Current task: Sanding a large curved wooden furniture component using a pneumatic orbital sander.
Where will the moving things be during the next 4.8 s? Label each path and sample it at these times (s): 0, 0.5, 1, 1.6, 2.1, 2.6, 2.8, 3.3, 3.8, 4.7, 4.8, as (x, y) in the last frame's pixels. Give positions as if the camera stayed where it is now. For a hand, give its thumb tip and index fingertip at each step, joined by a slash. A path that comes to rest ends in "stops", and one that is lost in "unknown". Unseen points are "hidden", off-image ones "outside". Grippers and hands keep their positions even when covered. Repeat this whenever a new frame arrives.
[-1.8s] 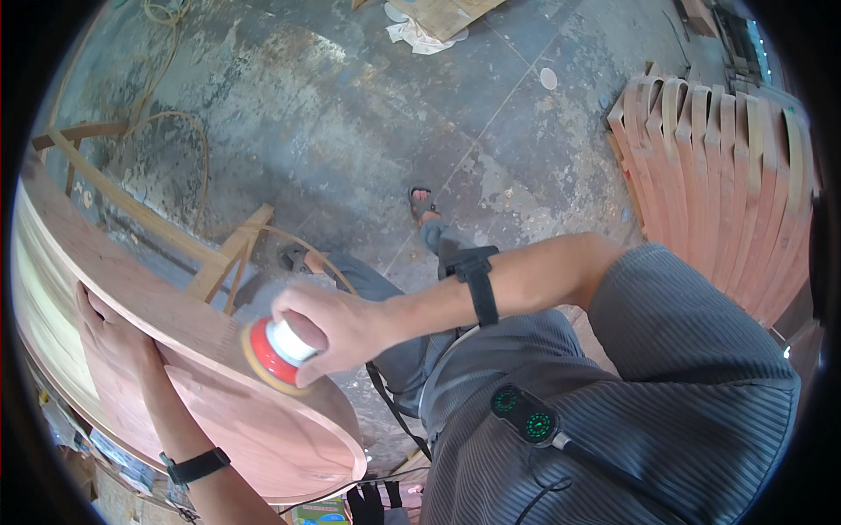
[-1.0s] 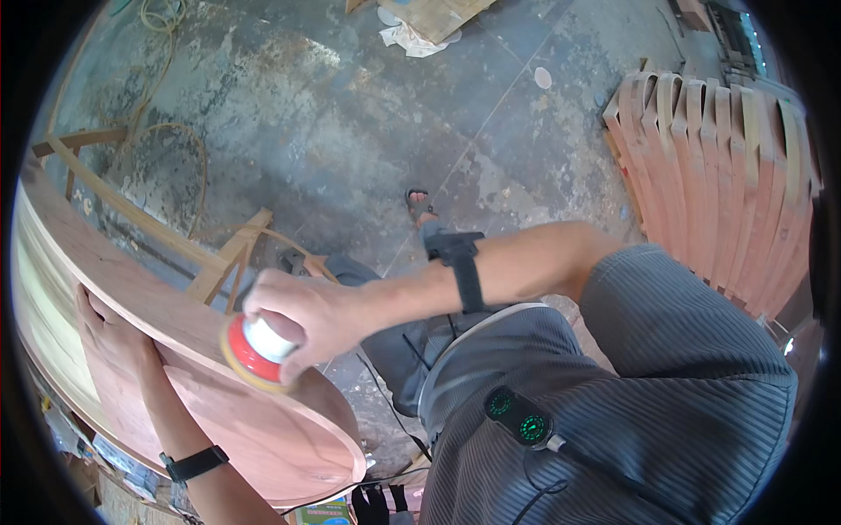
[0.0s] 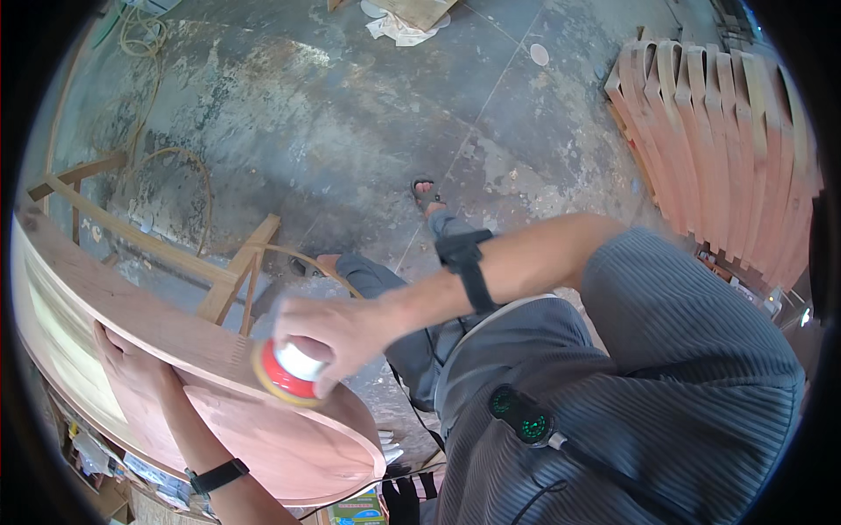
red and white pneumatic orbital sander: (294, 366) (246, 335) (277, 345) (303, 354) (298, 353) (292, 336) (282, 339) (266, 343) (282, 352) (209, 331) (177, 318)
right hand: (328, 392)/(285, 345) (279, 360)/(239, 310) (307, 371)/(270, 321) (332, 377)/(295, 333) (327, 374)/(293, 327) (318, 365)/(286, 317) (315, 367)/(279, 320) (300, 369)/(262, 317) (316, 378)/(276, 327) (246, 362)/(200, 304) (205, 346)/(169, 282)

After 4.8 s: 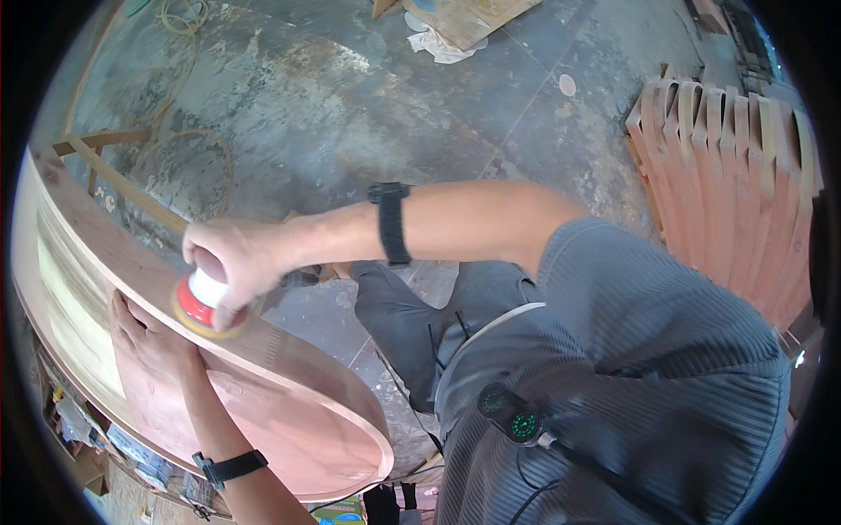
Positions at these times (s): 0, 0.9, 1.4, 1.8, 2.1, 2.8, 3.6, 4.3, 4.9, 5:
red and white pneumatic orbital sander: (206, 298) (226, 327) (309, 331) (260, 369) (276, 324) (232, 305) (166, 306) (105, 262) (80, 233) (79, 236)
left hand: (131, 297)/(113, 286) (135, 293)/(113, 283) (127, 276)/(111, 265) (139, 259)/(123, 246) (134, 278)/(115, 255) (126, 293)/(110, 291) (133, 307)/(118, 302) (136, 315)/(122, 309) (140, 320)/(126, 314) (143, 325)/(127, 318)
right hand: (233, 329)/(202, 261) (239, 357)/(222, 287) (301, 349)/(295, 295) (286, 371)/(250, 357) (268, 340)/(258, 292) (221, 320)/(215, 269) (182, 317)/(149, 280) (128, 286)/(105, 269) (102, 253)/(81, 242) (102, 251)/(83, 247)

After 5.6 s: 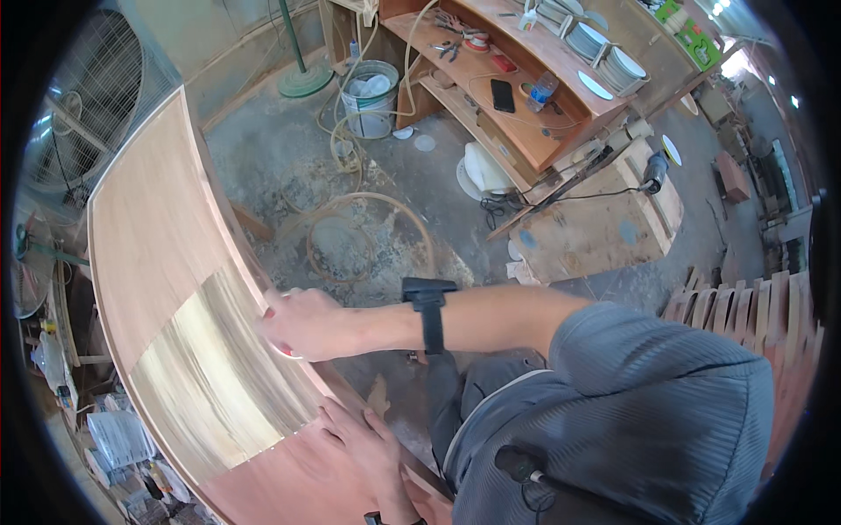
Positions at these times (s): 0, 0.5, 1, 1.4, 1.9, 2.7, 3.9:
red and white pneumatic orbital sander: (282, 331) (259, 298) (322, 239) (361, 220) (338, 232) (279, 293) (238, 269)
left hand: (369, 415)/(326, 402) (330, 386)/(303, 372) (247, 282)/(229, 271) (195, 183)/(186, 183) (256, 297)/(236, 290) (333, 394)/(308, 385) (287, 334)/(266, 324)
right hand: (293, 346)/(272, 321) (268, 308)/(250, 278) (319, 246)/(319, 218) (362, 227)/(364, 206) (340, 241)/(338, 213) (281, 305)/(279, 275) (260, 283)/(249, 270)

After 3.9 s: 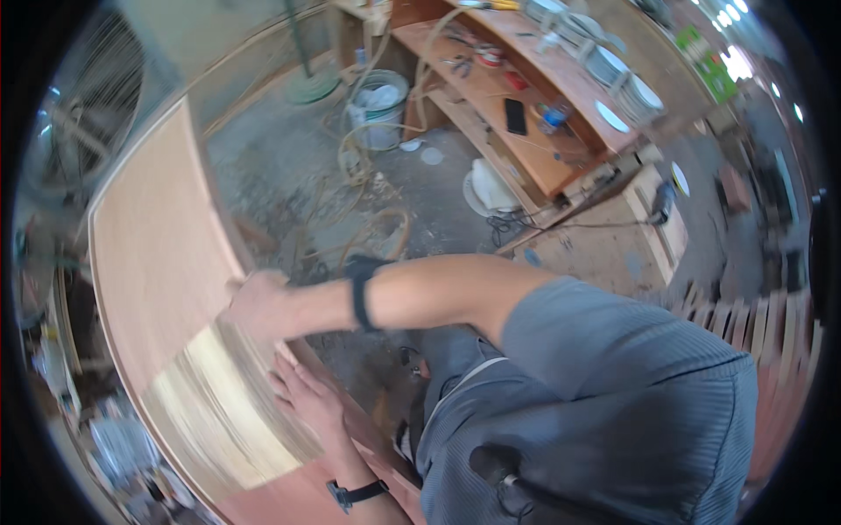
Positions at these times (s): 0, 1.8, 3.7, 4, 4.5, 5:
red and white pneumatic orbital sander: (250, 304) (216, 204) (198, 123) (187, 119) (181, 113) (199, 110)
left hand: (302, 368)/(279, 356) (238, 286)/(223, 288) (200, 164)/(192, 169) (195, 156)/(188, 162) (193, 144)/(186, 151) (195, 141)/(188, 147)
right hand: (273, 318)/(261, 305) (212, 210)/(215, 195) (194, 126)/(201, 114) (185, 123)/(185, 110) (178, 116)/(177, 111) (195, 107)/(204, 104)

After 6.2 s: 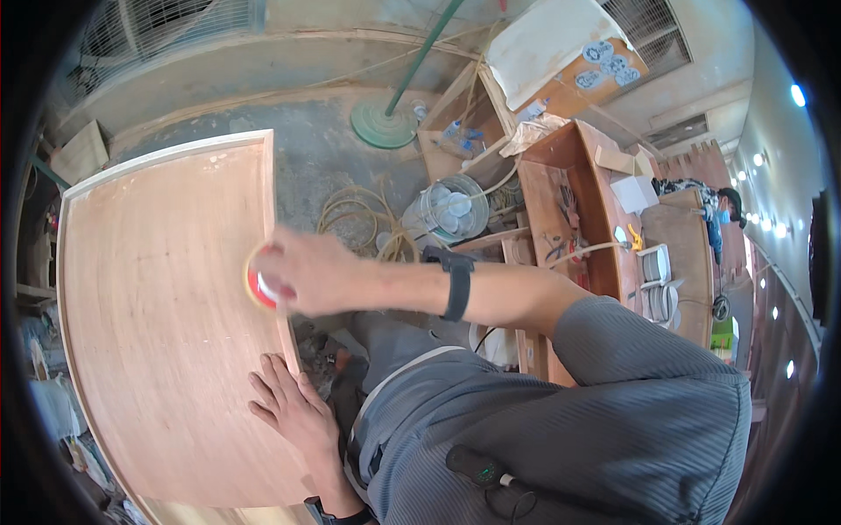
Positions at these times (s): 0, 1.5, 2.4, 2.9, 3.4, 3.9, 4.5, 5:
red and white pneumatic orbital sander: (268, 280) (306, 313) (315, 366) (288, 396) (319, 392) (304, 427) (328, 399) (328, 467)
right hand: (284, 297)/(263, 262) (306, 328)/(311, 294) (317, 391)/(320, 346) (292, 414)/(267, 395) (317, 405)/(321, 376) (319, 430)/(292, 414) (332, 405)/(333, 375) (336, 472)/(309, 451)

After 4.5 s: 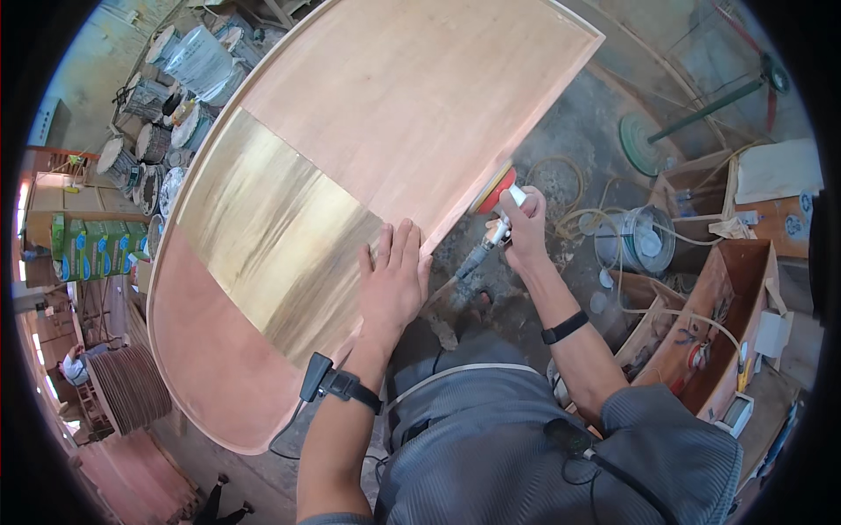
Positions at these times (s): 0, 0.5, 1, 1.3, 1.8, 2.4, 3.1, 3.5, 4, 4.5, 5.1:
red and white pneumatic orbital sander: (501, 192) (448, 217) (520, 348) (481, 378) (440, 454) (392, 498) (308, 490) (261, 450) (261, 455) (265, 450) (254, 459)
left hand: (422, 261)/(411, 228) (404, 276)/(392, 247) (330, 396)/(319, 384) (303, 421)/(293, 414) (268, 435)/(261, 428) (248, 436)/(244, 427) (214, 416)/(205, 410) (206, 419)/(201, 407) (209, 429)/(204, 416) stops
right hand: (505, 191)/(520, 186) (446, 229)/(462, 182) (513, 347)/(539, 331) (477, 385)/(508, 364) (434, 456)/(462, 449) (391, 498)/(407, 501) (302, 489)/(323, 488) (253, 445)/(257, 436) (255, 446)/(262, 440) (262, 443)/(267, 440) (249, 452)/(257, 450)

